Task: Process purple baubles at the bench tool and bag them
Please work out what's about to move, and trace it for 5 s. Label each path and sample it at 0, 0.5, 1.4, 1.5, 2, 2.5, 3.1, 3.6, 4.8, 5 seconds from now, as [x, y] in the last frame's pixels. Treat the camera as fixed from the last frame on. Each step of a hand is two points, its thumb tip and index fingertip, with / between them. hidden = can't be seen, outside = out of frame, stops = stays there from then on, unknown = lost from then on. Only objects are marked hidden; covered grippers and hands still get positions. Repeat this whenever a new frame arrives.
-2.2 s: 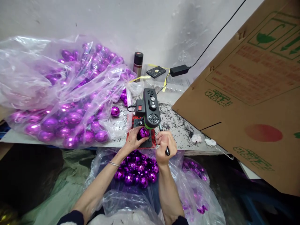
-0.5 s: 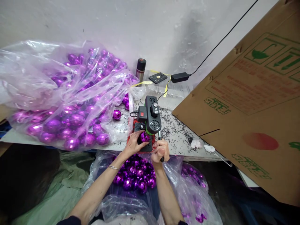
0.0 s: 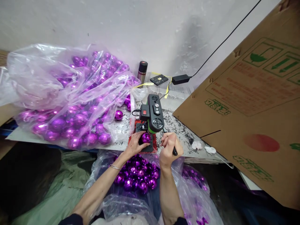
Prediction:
black drill press lever: [172, 148] [167, 152] [166, 152] [166, 152] [166, 151] [167, 152] [166, 152] [167, 153] [163, 154] [163, 155]
shiny purple bauble: [119, 115] [119, 115] [124, 109] [124, 110] [130, 129] [135, 134] [143, 137] [145, 138] stops
left hand: [148, 143]/[145, 133] [128, 135]/[130, 128] [128, 110]/[124, 106] [128, 112]/[124, 108] [127, 126]/[129, 125] [135, 131]/[133, 127] [145, 142]/[141, 132] [147, 143]/[143, 132] stops
right hand: [170, 137]/[161, 147] [167, 142]/[158, 151] [166, 142]/[158, 152] [165, 142]/[157, 152] [166, 142]/[158, 151] [165, 142]/[157, 151] [165, 143]/[158, 152] [165, 144]/[157, 152] [163, 149]/[155, 154] [164, 150]/[154, 154]

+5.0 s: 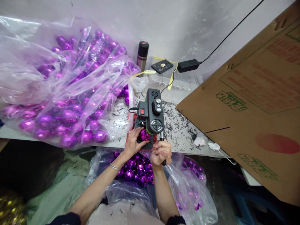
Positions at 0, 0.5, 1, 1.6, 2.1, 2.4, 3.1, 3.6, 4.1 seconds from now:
black drill press lever: [163, 156] [162, 155] [168, 154] [167, 155] [166, 156] [174, 152] [173, 153] [163, 155] [162, 154]
shiny purple bauble: hidden hidden hidden [124, 101] [122, 101] [130, 129] [144, 132] stops
left hand: [148, 139]/[143, 128] [147, 138]/[143, 128] [147, 138]/[143, 127] [124, 100]/[124, 97] [125, 98]/[123, 95] [131, 126]/[131, 124] [147, 138]/[144, 127] stops
right hand: [164, 152]/[154, 154] [163, 151]/[153, 153] [169, 145]/[158, 151] [167, 145]/[157, 152] [165, 146]/[156, 154] [174, 138]/[163, 151] [173, 141]/[162, 151] [163, 149]/[153, 152] [164, 150]/[154, 152]

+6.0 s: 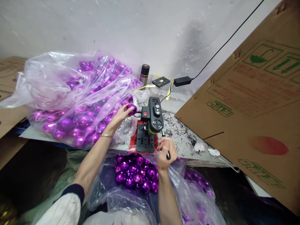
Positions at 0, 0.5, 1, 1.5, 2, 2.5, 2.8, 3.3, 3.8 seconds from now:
shiny purple bauble: [132, 109] [138, 136] [146, 136] [147, 137] [148, 138] [148, 138] [148, 138] [145, 150] hidden
left hand: [134, 107]/[132, 105] [140, 136]/[136, 131] [147, 142]/[144, 132] [148, 142]/[144, 133] [148, 143]/[144, 134] [149, 143]/[145, 134] [149, 143]/[145, 134] [148, 162]/[146, 146] [121, 120]/[121, 120]
right hand: [166, 141]/[158, 149] [171, 135]/[162, 146] [170, 137]/[161, 148] [166, 143]/[157, 150] [164, 147]/[155, 151] [164, 148]/[155, 152] [163, 149]/[154, 152] [171, 137]/[162, 147] [168, 141]/[158, 149]

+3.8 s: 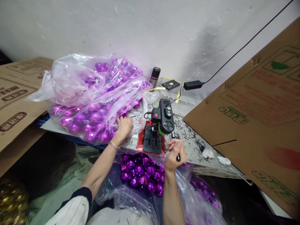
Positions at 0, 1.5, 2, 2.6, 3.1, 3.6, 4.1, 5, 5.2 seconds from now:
shiny purple bauble: [123, 117] [151, 139] [154, 139] [154, 140] [155, 140] [155, 140] [155, 140] hidden hidden
left hand: [130, 119]/[129, 120] [154, 143]/[149, 133] [157, 144]/[154, 133] [157, 145]/[154, 134] [158, 145]/[154, 134] [158, 145]/[154, 134] [157, 146]/[155, 134] [138, 112]/[135, 107] [134, 115]/[134, 109]
right hand: [178, 143]/[167, 150] [180, 140]/[170, 148] [178, 142]/[168, 150] [173, 149]/[164, 152] [173, 149]/[164, 153] [172, 150]/[164, 154] [180, 141]/[171, 150] [176, 144]/[166, 151] [176, 144]/[166, 151]

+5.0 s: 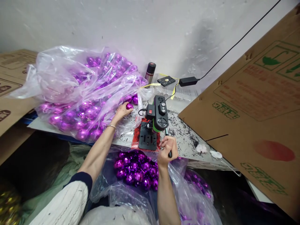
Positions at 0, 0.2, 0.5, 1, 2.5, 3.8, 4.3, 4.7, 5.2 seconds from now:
black drill press lever: [169, 149] [170, 150] [171, 149] [177, 143] [166, 151] [169, 150] [168, 150] [168, 150] [172, 148]
shiny purple bauble: [129, 107] [126, 113] [135, 134] [144, 131] [151, 136] hidden hidden hidden hidden
shiny purple bauble: hidden hidden hidden [136, 99] [136, 99] [136, 99] [137, 98] [136, 99] [139, 130]
left hand: [133, 110]/[130, 104] [128, 112]/[128, 106] [132, 132]/[134, 133] [145, 131]/[140, 128] [151, 142]/[148, 132] [142, 144]/[143, 135] [139, 101]/[135, 98] [138, 101]/[135, 98] [140, 130]/[139, 125]
right hand: [170, 141]/[161, 148] [170, 140]/[161, 147] [172, 139]/[162, 146] [178, 131]/[167, 143] [167, 147]/[158, 149] [169, 141]/[161, 148] [167, 142]/[159, 148] [168, 141]/[159, 148] [173, 138]/[163, 145]

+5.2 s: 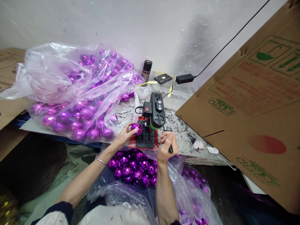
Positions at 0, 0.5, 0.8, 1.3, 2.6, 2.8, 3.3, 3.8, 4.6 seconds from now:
black drill press lever: [169, 146] [170, 146] [169, 146] [169, 147] [164, 149] [164, 149] [164, 149] [172, 145] [165, 148]
shiny purple bauble: [136, 129] [146, 133] [148, 134] [149, 133] [148, 134] [148, 133] [148, 134] [147, 138] hidden
left hand: [138, 129]/[136, 124] [148, 138]/[145, 129] [150, 139]/[147, 129] [150, 139]/[148, 129] [151, 140]/[147, 129] [151, 140]/[147, 129] [150, 140]/[147, 129] [149, 146]/[148, 133] [118, 120]/[115, 116]
right hand: [170, 135]/[161, 143] [170, 135]/[160, 143] [169, 136]/[160, 144] [168, 137]/[159, 144] [164, 144]/[156, 148] [164, 144]/[156, 148] [164, 145]/[156, 148] [170, 135]/[161, 143] [164, 140]/[157, 146]

